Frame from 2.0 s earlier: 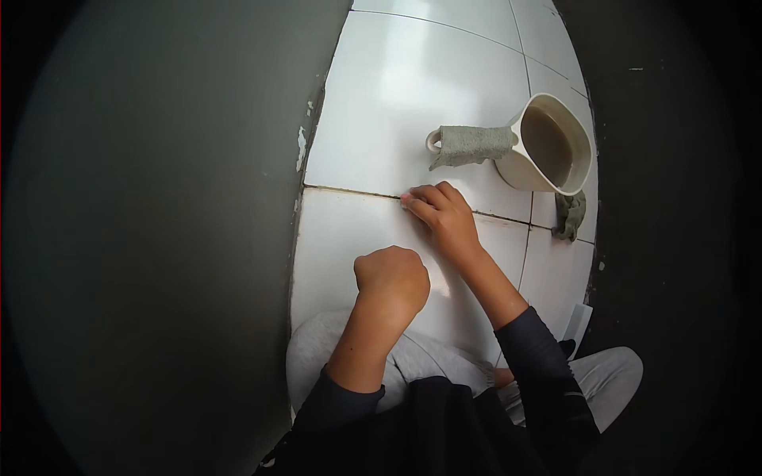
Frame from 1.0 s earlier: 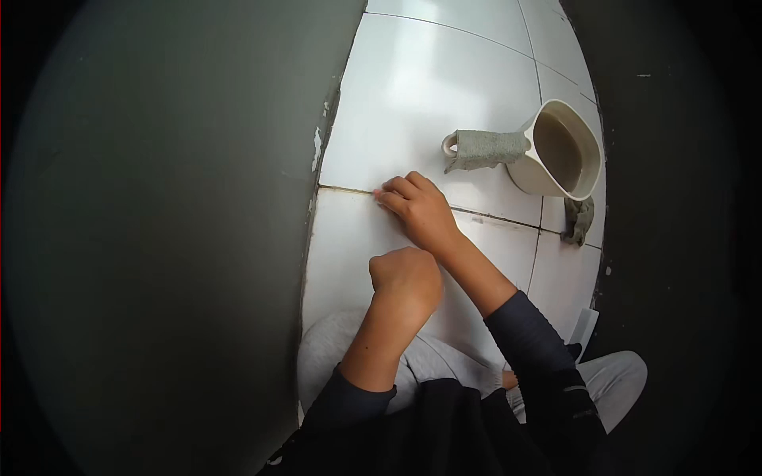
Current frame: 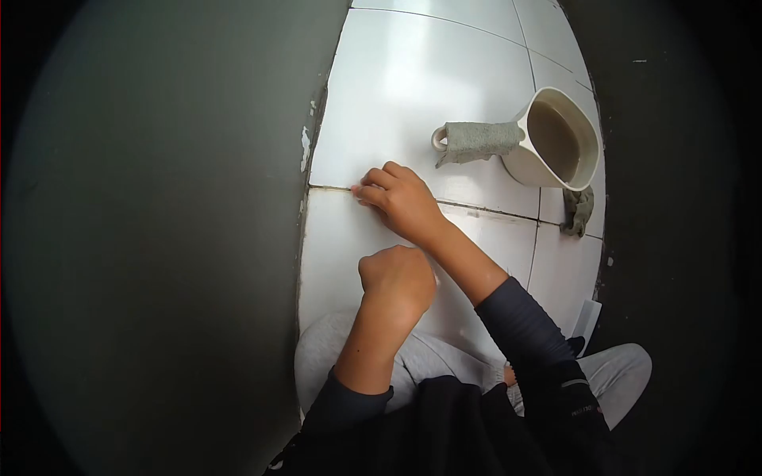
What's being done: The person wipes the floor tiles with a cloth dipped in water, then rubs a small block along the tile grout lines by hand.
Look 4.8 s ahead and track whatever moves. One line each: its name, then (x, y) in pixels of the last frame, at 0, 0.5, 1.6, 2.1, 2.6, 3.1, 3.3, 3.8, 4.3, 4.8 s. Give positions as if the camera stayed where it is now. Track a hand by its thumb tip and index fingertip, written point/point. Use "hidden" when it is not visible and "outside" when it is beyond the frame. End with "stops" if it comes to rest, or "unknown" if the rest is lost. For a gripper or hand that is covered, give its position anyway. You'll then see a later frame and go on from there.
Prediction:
small pale scrubbing block: (355, 190) (345, 190) (315, 187) (317, 186) (319, 188) (316, 188) (353, 191) (339, 191) (327, 188) (369, 193)
left hand: (418, 267)/(405, 282) (406, 263)/(393, 282) (384, 262)/(371, 285) (386, 263)/(373, 284) (389, 263)/(376, 286) (391, 265)/(378, 286) (390, 267)/(378, 289) (394, 271)/(381, 292) (393, 271)/(380, 293) (398, 273)/(387, 294)
right hand: (370, 199)/(362, 193) (363, 197)/(353, 191) (332, 193)/(325, 186) (332, 195)/(324, 189) (340, 196)/(330, 190) (333, 194)/(325, 190) (360, 196)/(353, 192) (349, 195)/(336, 190) (332, 192)/(329, 190) (375, 199)/(367, 194)

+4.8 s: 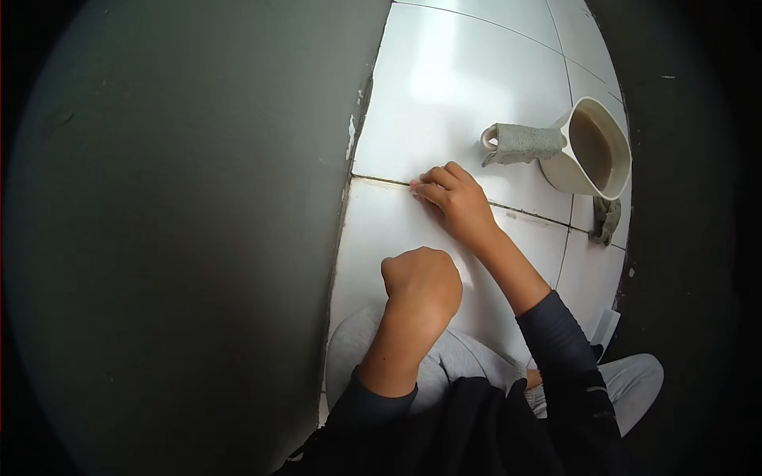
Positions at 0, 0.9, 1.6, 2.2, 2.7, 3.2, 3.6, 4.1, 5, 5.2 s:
small pale scrubbing block: (414, 187) (430, 189) (381, 180) (350, 177) (351, 178) (355, 179) (466, 197) (517, 212) (448, 194) (525, 213)
left hand: (441, 268)/(427, 289) (441, 267)/(425, 287) (437, 269)/(427, 284) (431, 270)/(425, 284) (432, 268)/(422, 285) (438, 270)/(427, 286) (453, 283)/(445, 294) (462, 283)/(450, 295) (477, 277)/(458, 285) (480, 276)/(461, 287)
right hand: (419, 193)/(413, 188) (439, 198)/(429, 189) (390, 189)/(379, 181) (366, 185)/(357, 181) (371, 189)/(365, 189) (377, 189)/(367, 186) (474, 210)/(470, 205) (519, 223)/(515, 216) (469, 209)/(464, 204) (528, 226)/(524, 216)

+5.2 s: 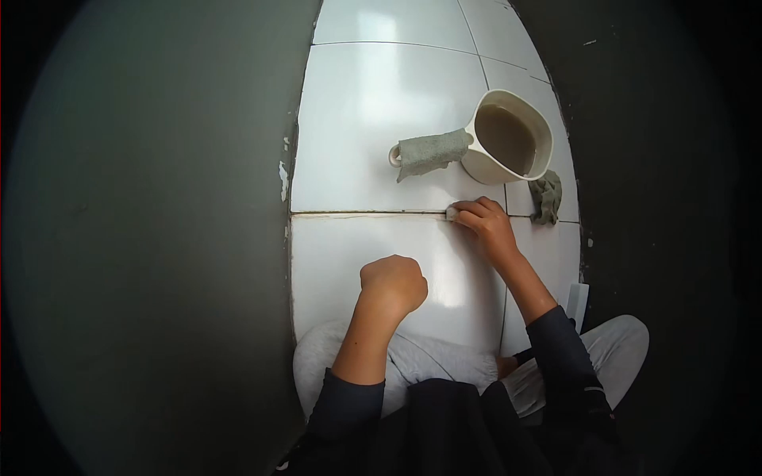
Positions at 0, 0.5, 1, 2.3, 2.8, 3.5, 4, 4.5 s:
small pale scrubbing block: (451, 213) (445, 212) (366, 213) (394, 210) (349, 213) (291, 212) (308, 212) (322, 215)
left hand: (412, 279)/(399, 292) (409, 280)/(398, 293) (383, 279)/(375, 293) (384, 279)/(378, 294) (375, 277)/(368, 295) (375, 276)/(366, 294) (379, 278)/(369, 293) (381, 276)/(372, 293)
right hand: (458, 224)/(450, 216) (454, 223)/(449, 216) (384, 221)/(377, 218) (402, 221)/(397, 215) (359, 221)/(352, 218) (314, 220)/(308, 219) (326, 218)/(318, 216) (336, 221)/(332, 220)

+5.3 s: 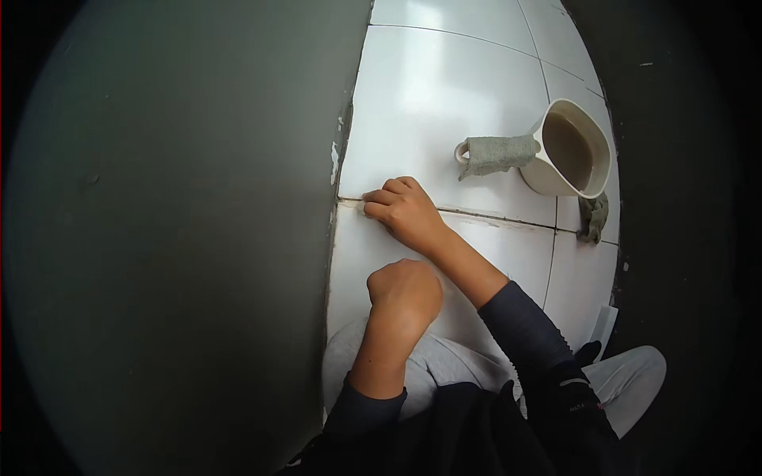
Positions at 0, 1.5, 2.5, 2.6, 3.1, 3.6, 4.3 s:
small pale scrubbing block: (362, 206) (456, 214) (515, 222) (523, 224) (543, 228) (619, 244) (620, 246)
cream plastic water dipper with cloth-draped handle: (567, 149) (567, 149) (567, 149) (567, 149) (567, 149) (564, 151) (531, 144)
left hand: (427, 278)/(414, 295) (501, 303)/(479, 310) (501, 311)/(480, 326) (497, 310)/(476, 325) (497, 307)/(476, 319) (519, 174)/(528, 131) (472, 163)/(483, 117)
right hand: (382, 211)/(373, 211) (475, 228)/(468, 221) (528, 235)/(527, 229) (536, 235)/(535, 230) (552, 239)/(553, 234) (628, 243)/(624, 242) (630, 248)/(624, 245)

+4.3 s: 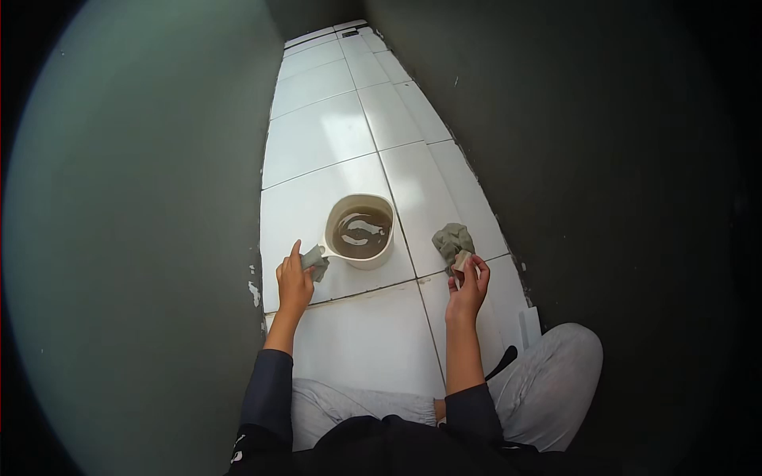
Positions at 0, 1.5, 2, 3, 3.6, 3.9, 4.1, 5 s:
small pale scrubbing block: (462, 262) (407, 245) (405, 243) (411, 264) (410, 255) (413, 268) (404, 243) (402, 237)
left hand: (308, 268)/(297, 241) (398, 331)/(394, 328) stops
right hand: (470, 258)/(472, 257) (406, 252)/(411, 242) (406, 250)/(411, 240) (407, 265)/(413, 255) (407, 259)/(412, 249) (409, 269)/(414, 259) (405, 251)/(409, 241) (402, 246)/(405, 234)

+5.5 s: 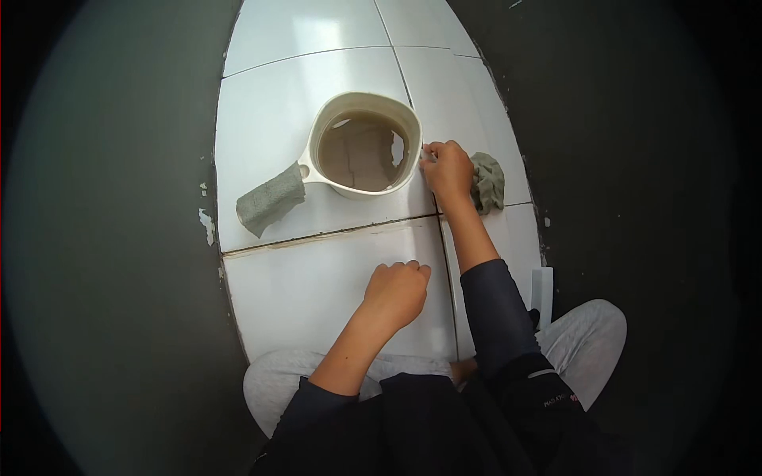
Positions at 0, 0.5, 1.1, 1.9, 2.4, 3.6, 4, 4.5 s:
small pale scrubbing block: (425, 155) (427, 164) (449, 218) (393, 223) (403, 223) (381, 226) (384, 224) (394, 221)
left hand: (421, 286)/(416, 284) (415, 285)/(410, 284) (408, 290)/(407, 287) (396, 299)/(395, 297) (393, 300)/(393, 299) (340, 307)/(336, 317) (335, 308)/(332, 318) (352, 305)/(347, 314)
right hand: (428, 167)/(431, 154) (429, 175)/(432, 163) (443, 226)/(450, 209) (402, 229)/(397, 219) (413, 229)/(408, 217) (382, 235)/(376, 223) (390, 232)/(383, 220) (404, 228)/(397, 218)

